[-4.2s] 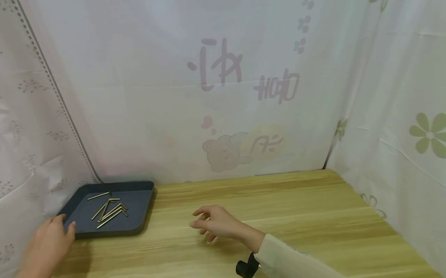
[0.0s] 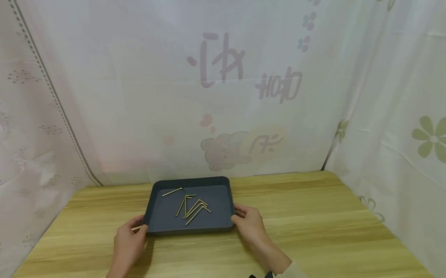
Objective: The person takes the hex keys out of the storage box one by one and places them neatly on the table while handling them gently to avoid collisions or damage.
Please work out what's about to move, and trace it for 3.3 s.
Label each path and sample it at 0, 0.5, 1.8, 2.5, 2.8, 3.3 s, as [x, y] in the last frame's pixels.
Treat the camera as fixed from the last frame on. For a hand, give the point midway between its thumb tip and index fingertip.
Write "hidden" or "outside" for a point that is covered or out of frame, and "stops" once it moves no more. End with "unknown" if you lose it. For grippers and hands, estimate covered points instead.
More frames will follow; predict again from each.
dark blue-gray tray: [190, 206] [210, 206] [219, 218] stops
left hand: [153, 220] [174, 219] [180, 225] [180, 208] stops
right hand: [240, 211] [261, 211] [273, 222] [269, 208] [257, 210] [240, 220]

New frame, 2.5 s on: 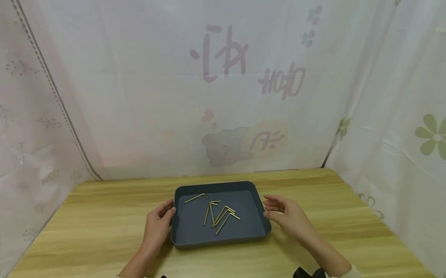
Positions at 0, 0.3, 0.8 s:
right hand: [270, 205] [258, 207] [241, 216]

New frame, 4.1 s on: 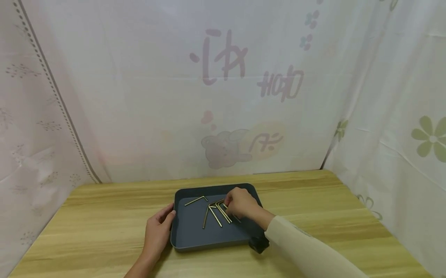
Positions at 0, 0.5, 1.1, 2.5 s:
gold L-shaped hex key: [231, 212] [236, 208] [246, 208] [274, 206]
right hand: [234, 210] [239, 204] [249, 201] [277, 197]

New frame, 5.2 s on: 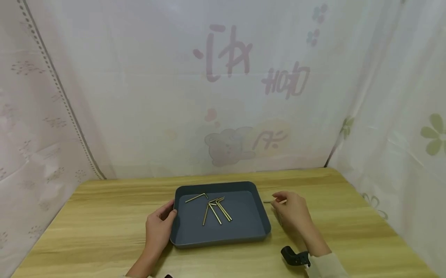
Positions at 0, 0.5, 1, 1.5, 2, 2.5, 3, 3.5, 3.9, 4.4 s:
gold L-shaped hex key: [224, 209] [224, 209] [224, 209] [224, 209] [224, 208] [226, 208] [225, 205] [226, 204] [229, 201] [238, 197]
right hand: [280, 200] [259, 195] [242, 205] [233, 207] [230, 205] [231, 204] [232, 207] [233, 204] [236, 204] [246, 201]

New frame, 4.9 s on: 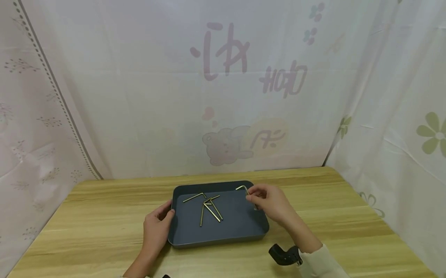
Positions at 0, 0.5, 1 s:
gold L-shaped hex key: [249, 194] [269, 194] [284, 193]
right hand: [254, 196] [273, 188] [287, 188]

